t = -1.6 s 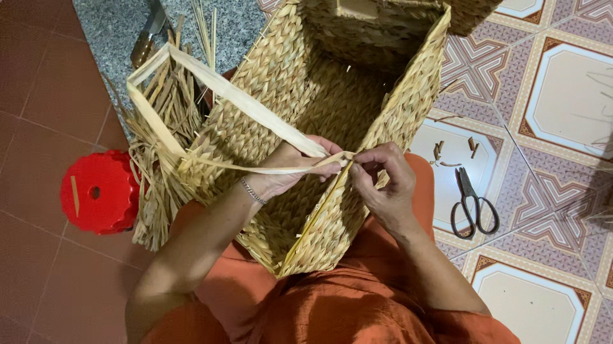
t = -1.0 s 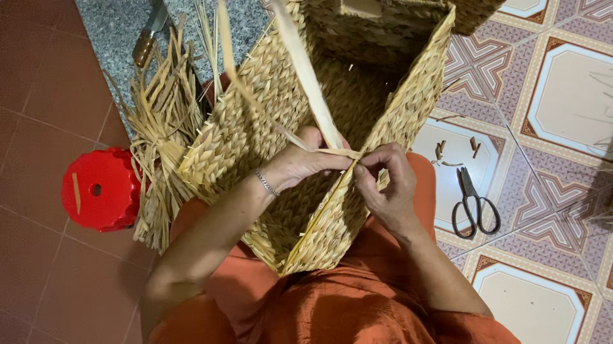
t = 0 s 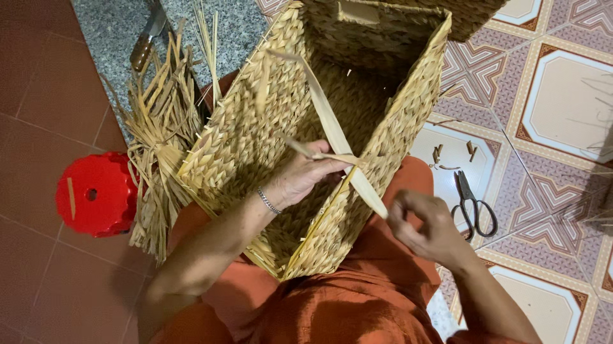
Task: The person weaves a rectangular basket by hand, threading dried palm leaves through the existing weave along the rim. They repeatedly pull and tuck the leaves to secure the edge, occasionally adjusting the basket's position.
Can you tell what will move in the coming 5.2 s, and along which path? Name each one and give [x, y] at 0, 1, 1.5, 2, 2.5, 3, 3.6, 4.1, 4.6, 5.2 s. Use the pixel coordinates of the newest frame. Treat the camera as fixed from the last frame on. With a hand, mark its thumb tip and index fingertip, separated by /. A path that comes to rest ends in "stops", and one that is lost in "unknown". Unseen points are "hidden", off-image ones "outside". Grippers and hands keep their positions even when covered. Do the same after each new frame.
long dried leaf strip: [278, 54] [431, 247] [432, 224] [443, 227] [438, 236] [413, 258] [316, 132] [162, 71] [159, 85] [153, 81]
left hand: [346, 164]/[349, 159] [347, 171]/[352, 156] [345, 166]/[349, 155] [368, 159]/[347, 161] [341, 169]/[338, 174] [360, 181]/[345, 174] [307, 118]/[317, 121] [100, 33]/[109, 39] [24, 42]/[21, 41] [13, 64]/outside
right hand: [395, 218]/[401, 224] [490, 316]/[512, 325] [428, 214]/[424, 201] [380, 204]/[381, 206] [406, 222]/[400, 230] [415, 255]/[407, 257] [356, 161]/[348, 152] [361, 163]/[359, 146] [358, 165]/[354, 147] [364, 154]/[360, 157]

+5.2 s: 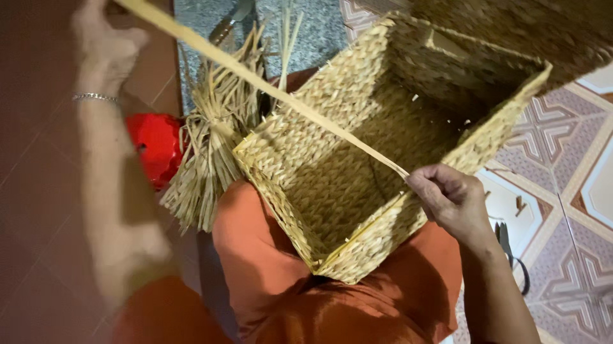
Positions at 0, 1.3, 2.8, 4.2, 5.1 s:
long dried leaf strip: [235, 67] [310, 23] [362, 45] [333, 54] [339, 130]
left hand: [116, 27]/[109, 7] [395, 184]/[393, 173] [380, 146]/[383, 147] [337, 111]/[338, 108] [325, 96]/[331, 95]
right hand: [417, 181]/[412, 183] [407, 197]/[417, 174] [426, 216]/[422, 221] [429, 219]/[436, 220] [517, 268]/[499, 282]

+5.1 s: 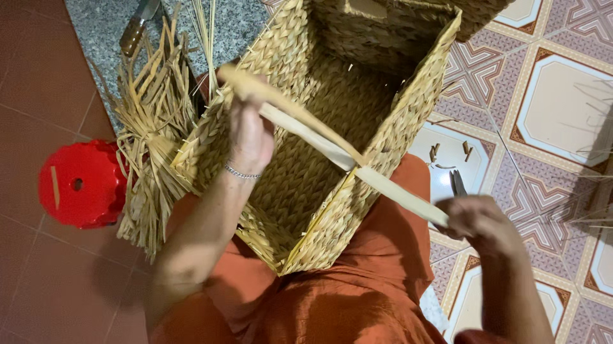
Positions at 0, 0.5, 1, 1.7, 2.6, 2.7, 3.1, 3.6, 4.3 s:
long dried leaf strip: [283, 119] [425, 232] [428, 233] [431, 233] [343, 183] [339, 176] [356, 274] [213, 104] [166, 103]
left hand: [259, 87]/[266, 85] [348, 167]/[353, 155] [354, 165]/[353, 157] [338, 178]/[336, 176] [334, 157]/[341, 153] [322, 145]/[338, 146] [365, 244]/[361, 223] [214, 87]/[234, 86] [71, 71]/[89, 72]
right hand: [473, 218]/[460, 234] [503, 297]/[515, 306] [490, 290]/[500, 282] [373, 213]/[378, 223] [371, 163]/[364, 145] [360, 161]/[353, 150] [356, 164]/[356, 156] [360, 165]/[352, 160] [367, 162]/[357, 158]

